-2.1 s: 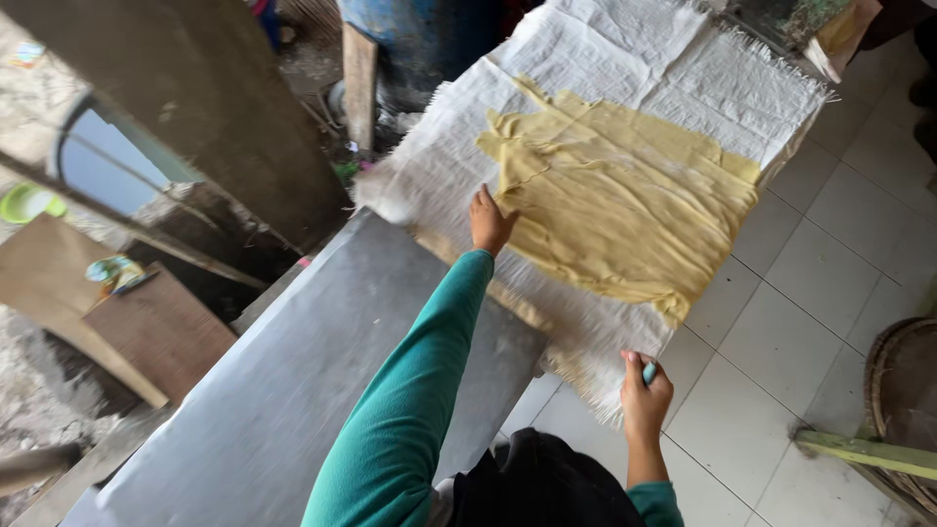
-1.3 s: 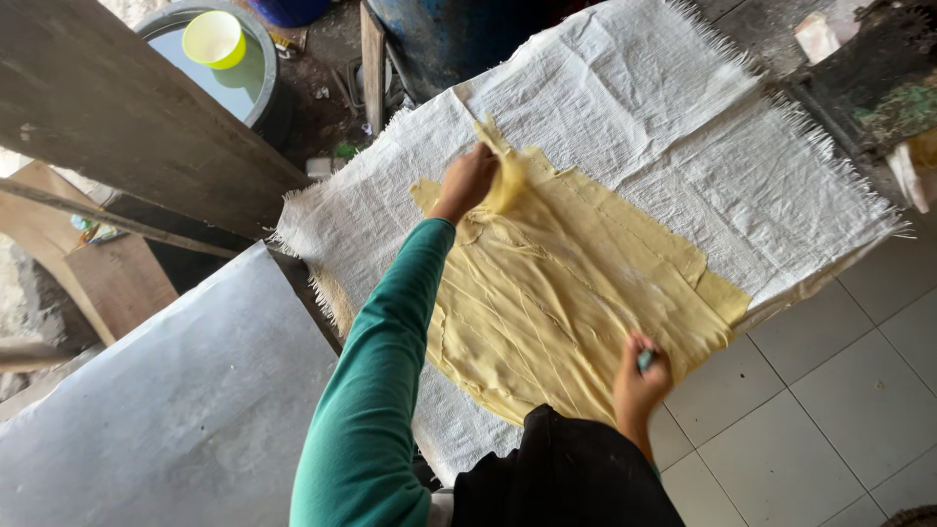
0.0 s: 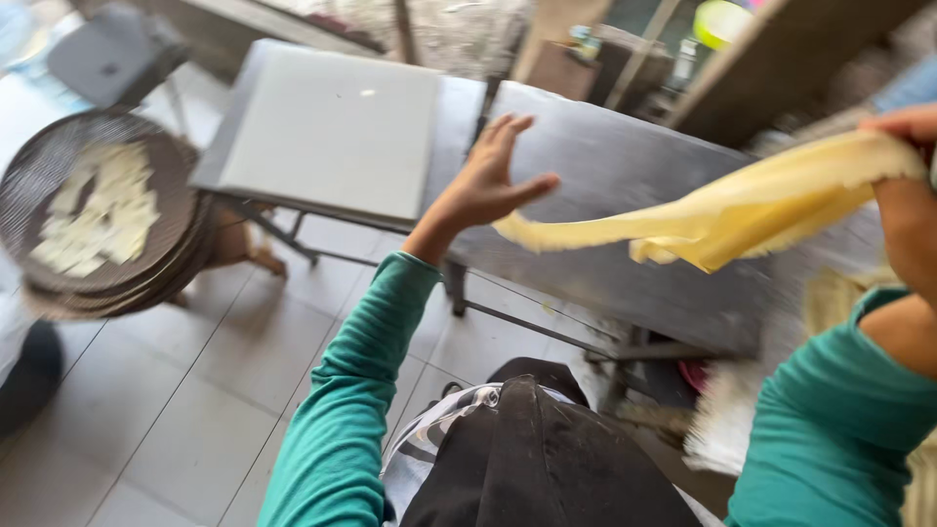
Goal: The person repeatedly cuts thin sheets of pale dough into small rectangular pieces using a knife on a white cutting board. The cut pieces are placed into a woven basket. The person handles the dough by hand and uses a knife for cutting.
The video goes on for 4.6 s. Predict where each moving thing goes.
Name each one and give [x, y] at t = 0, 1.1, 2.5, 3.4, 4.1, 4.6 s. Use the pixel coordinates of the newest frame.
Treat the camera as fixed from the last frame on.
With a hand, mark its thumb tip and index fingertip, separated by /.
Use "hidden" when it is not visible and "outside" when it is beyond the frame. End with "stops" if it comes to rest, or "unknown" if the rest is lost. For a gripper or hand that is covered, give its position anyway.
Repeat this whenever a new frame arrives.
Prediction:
small knife with teal handle: hidden [491, 194] [405, 172] [405, 172] [417, 155] [291, 150]
long pale dough strip: [732, 212] [144, 55] [277, 83] [341, 184] [352, 197] [326, 190]
left hand: [561, 180]/[536, 106] outside/[130, 2] [182, 86]/[180, 86] [246, 194]/[260, 173] [255, 159]/[259, 159] [323, 177]/[328, 159]
right hand: [881, 156]/[871, 140] [496, 202]/[517, 193] [374, 70]/[363, 65] [428, 188]/[426, 178] [467, 210]/[480, 207] [336, 212]/[347, 185]

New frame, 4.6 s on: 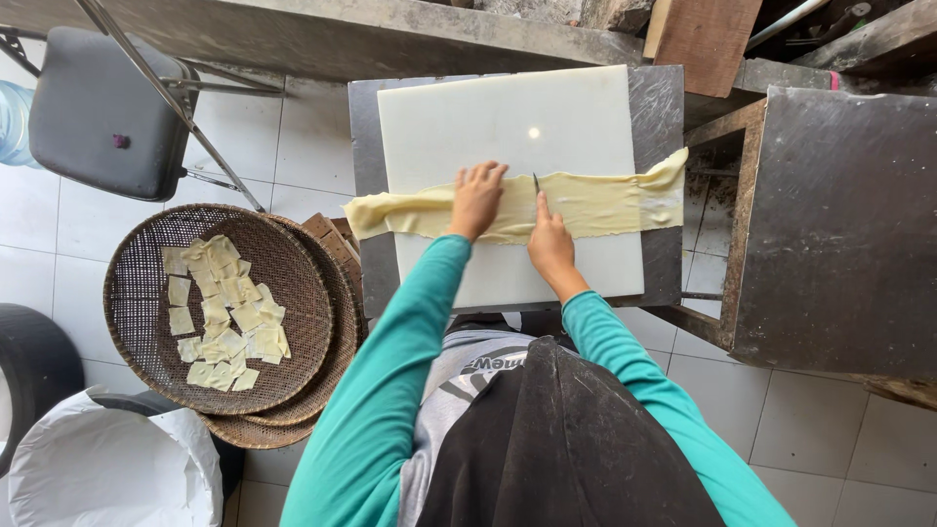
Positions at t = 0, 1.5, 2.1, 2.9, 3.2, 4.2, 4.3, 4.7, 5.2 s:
small knife with teal handle: [539, 195] [564, 146] [641, 123] [423, 207] [427, 229] [478, 192] [477, 184] [492, 269] [516, 185]
long pale dough strip: [515, 208] [448, 207] [523, 193] [563, 190] stops
small cut dough piece: hidden hidden hidden [422, 213] [435, 217] [303, 281] stops
small cut dough piece: hidden hidden hidden hidden hidden [458, 203] [410, 206] [336, 256] [336, 256]
left hand: [501, 190]/[505, 166] [524, 224]/[521, 222] [541, 198]/[536, 176] [402, 193]/[390, 185] [422, 203]/[415, 202] [436, 196]/[432, 194] [390, 203]/[385, 199] [476, 210]/[464, 179] [342, 226]/[339, 220]
right hand: [540, 233]/[544, 196] [544, 186]/[560, 165] [626, 150]/[641, 141] [447, 224]/[447, 199] [454, 267]/[454, 233] [500, 214]/[502, 186] [494, 199]/[497, 172] [506, 290]/[507, 262] [528, 209]/[530, 182]

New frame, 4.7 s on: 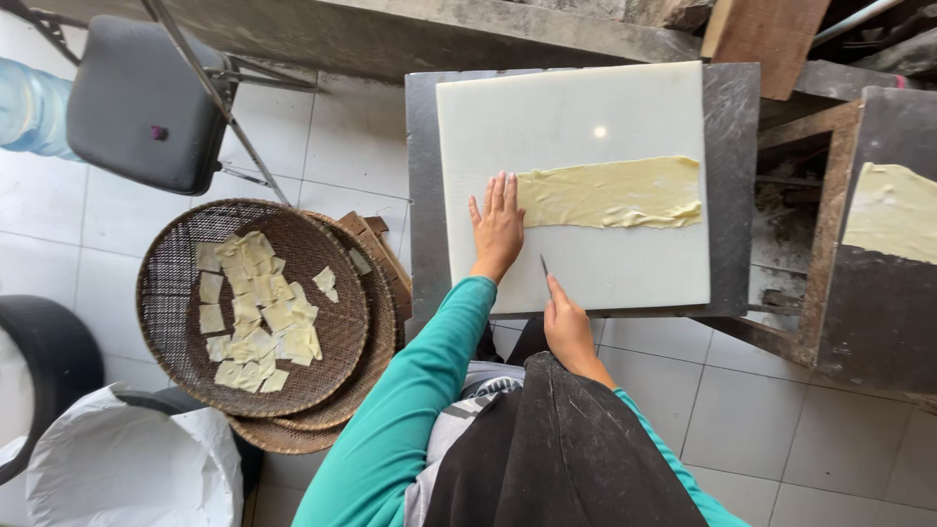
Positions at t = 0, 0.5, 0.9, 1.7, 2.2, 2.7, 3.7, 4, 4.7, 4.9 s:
small knife with teal handle: [548, 277] [573, 189] [578, 195] [730, 178] [595, 250] [615, 249] [713, 273] [724, 225] [350, 188] [312, 197]
white cutting board: [575, 189] [575, 189] [575, 189] [575, 189] [575, 189] [575, 189] [575, 189] [597, 181] [341, 327] [344, 330]
long pale dough strip: [603, 195] [603, 195] [603, 195] [603, 195] [603, 195] [603, 195] [603, 195] [626, 181] [325, 284] [265, 358]
small cut dough piece: hidden [394, 224] [320, 291] [320, 291] [320, 291] [320, 291] [320, 291] hidden hidden hidden
left hand: [517, 212]/[507, 178] [378, 226]/[374, 219] [483, 224]/[468, 205] [534, 224]/[517, 164] [569, 188]/[562, 154] [588, 184]/[580, 149] [637, 170]/[627, 137] [483, 248]/[449, 250] [359, 420]/[380, 419] [374, 418]/[393, 413]
right hand: [550, 296]/[551, 266] [575, 212]/[578, 183] [577, 212]/[576, 188] [752, 200]/[739, 179] [600, 269]/[603, 234] [622, 256]/[629, 225] [698, 276]/[716, 253] [701, 235]/[717, 230] [379, 226]/[386, 222] [345, 231]/[359, 221]

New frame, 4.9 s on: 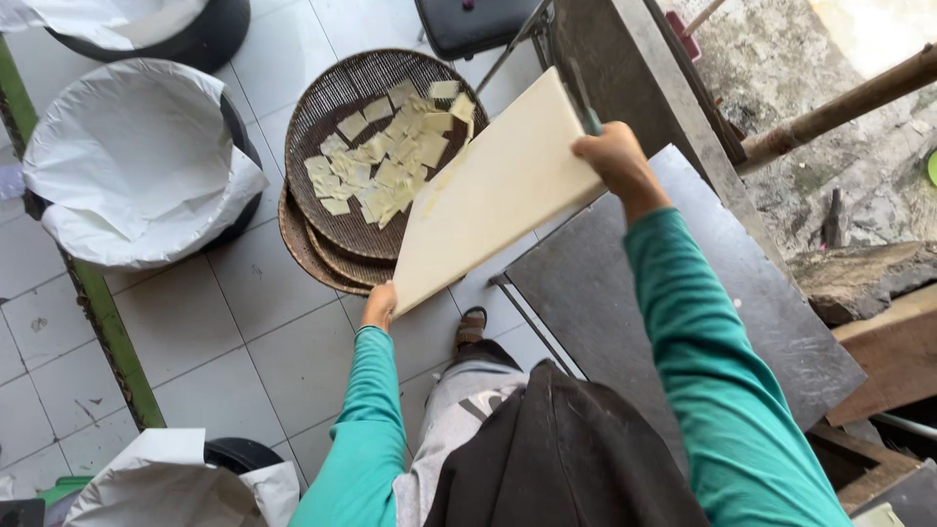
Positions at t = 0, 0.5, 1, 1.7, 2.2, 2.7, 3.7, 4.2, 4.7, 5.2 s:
small knife with teal handle: [589, 111] [729, 428] [856, 505] [754, 382] [772, 418] [826, 409] [685, 328] [682, 307] [630, 332] [647, 352]
white cutting board: [495, 193] [651, 298] [694, 326] stops
wrinkled half strip of dough: outside outside outside [699, 342] [699, 353] [747, 322] [696, 335] stops
left hand: [387, 272]/[394, 287] [523, 247]/[514, 257] [583, 254]/[577, 255] [644, 290]/[644, 261] [648, 300]/[641, 287] [688, 253]/[689, 233] [616, 300]/[652, 268] [638, 290]/[662, 261] [640, 295]/[660, 266] [661, 310]/[683, 284]
right hand: [577, 148]/[583, 155] [715, 416]/[715, 422] [838, 502]/[859, 521] [720, 369]/[739, 388] [757, 410]/[757, 416] [804, 400]/[806, 408] [714, 355]/[685, 328] [674, 326]/[691, 309] [618, 349]/[638, 332] [638, 368]/[660, 353]

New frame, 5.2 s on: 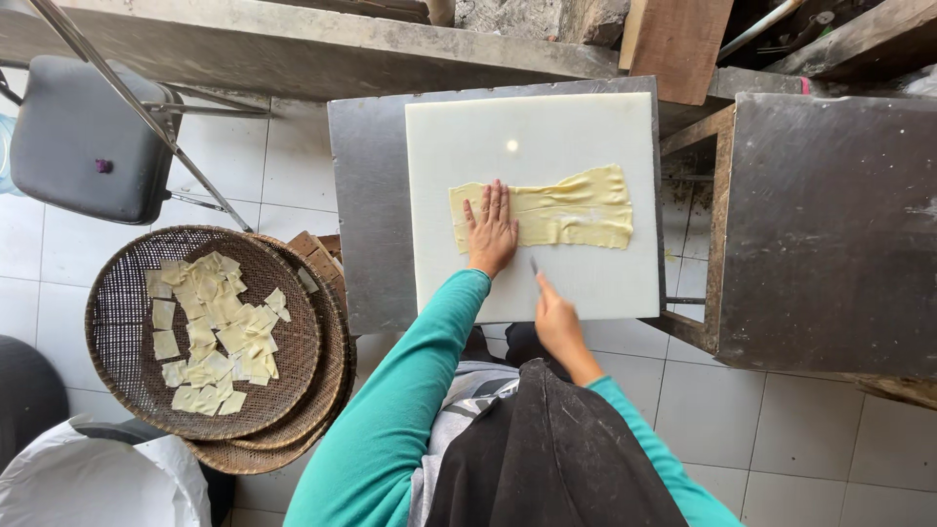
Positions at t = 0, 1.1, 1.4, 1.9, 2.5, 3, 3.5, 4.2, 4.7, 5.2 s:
small knife with teal handle: [536, 272] [619, 286] [659, 246] [663, 247] [197, 220] [549, 270] [630, 303] outside outside outside
white cutting board: [533, 208] [533, 208] [531, 208] [522, 242] [225, 358] [392, 298] [489, 189] [528, 135] stops
wrinkled half strip of dough: [542, 212] [542, 212] [536, 214] [527, 251] [162, 379] [154, 370] hidden hidden hidden hidden
left hand: [514, 220]/[503, 186] [575, 214]/[570, 180] [429, 262]/[399, 260] [390, 308]/[396, 315] [241, 481]/[259, 474] [293, 412]/[302, 408] [359, 258]/[331, 246] outside outside outside
right hand: [544, 289]/[544, 261] [614, 306]/[629, 280] [652, 246]/[656, 247] [642, 256]/[645, 258] [227, 248]/[229, 233] [532, 275]/[542, 263] [639, 296]/[642, 295] outside outside outside

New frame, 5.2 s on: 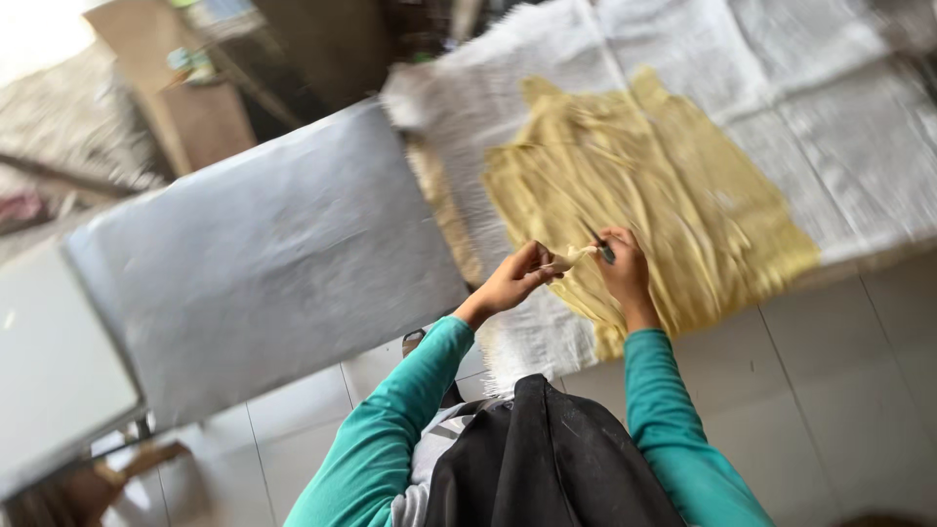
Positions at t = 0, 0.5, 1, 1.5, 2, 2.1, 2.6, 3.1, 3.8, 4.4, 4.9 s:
small knife with teal handle: [599, 243] [254, 386] outside outside outside outside outside outside outside outside [450, 501]
narrow dough scrap: [574, 256] [294, 375] outside outside outside outside outside outside hidden hidden hidden
left hand: [548, 270]/[542, 266] [251, 431]/[270, 416] outside outside outside outside outside outside outside outside [307, 274]/[304, 254]
right hand: [592, 251]/[595, 241] [250, 400]/[238, 403] outside outside outside outside outside outside outside outside [435, 483]/[434, 480]

